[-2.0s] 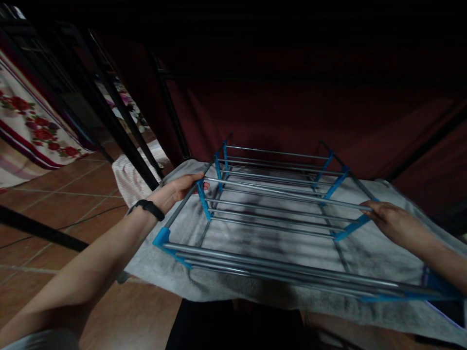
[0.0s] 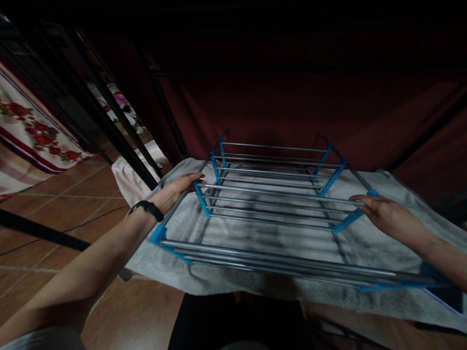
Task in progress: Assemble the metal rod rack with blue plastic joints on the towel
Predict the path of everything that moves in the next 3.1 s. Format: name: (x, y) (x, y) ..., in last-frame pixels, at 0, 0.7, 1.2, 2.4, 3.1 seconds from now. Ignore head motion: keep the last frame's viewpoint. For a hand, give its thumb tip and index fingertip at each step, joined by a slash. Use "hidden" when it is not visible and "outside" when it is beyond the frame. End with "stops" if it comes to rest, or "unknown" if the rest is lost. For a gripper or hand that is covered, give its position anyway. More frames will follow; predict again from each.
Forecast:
metal rod rack with blue plastic joints: (270, 211) (263, 198) (268, 193) stops
right hand: (359, 208)/(350, 200) (357, 203)/(358, 179) (375, 204)/(366, 187) (366, 206)/(366, 203) (365, 205)/(362, 201)

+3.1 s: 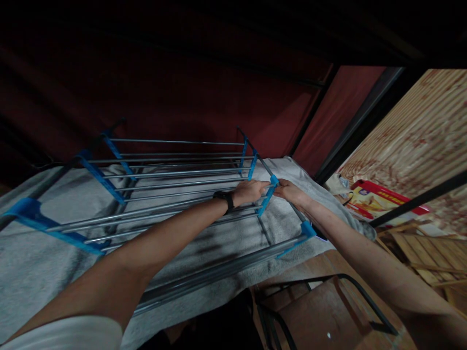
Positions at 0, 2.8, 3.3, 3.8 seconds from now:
metal rod rack with blue plastic joints: (187, 203) (192, 220) stops
left hand: (264, 190)/(270, 184) (50, 212)/(45, 212) (51, 215)/(55, 210) (54, 216)/(55, 211)

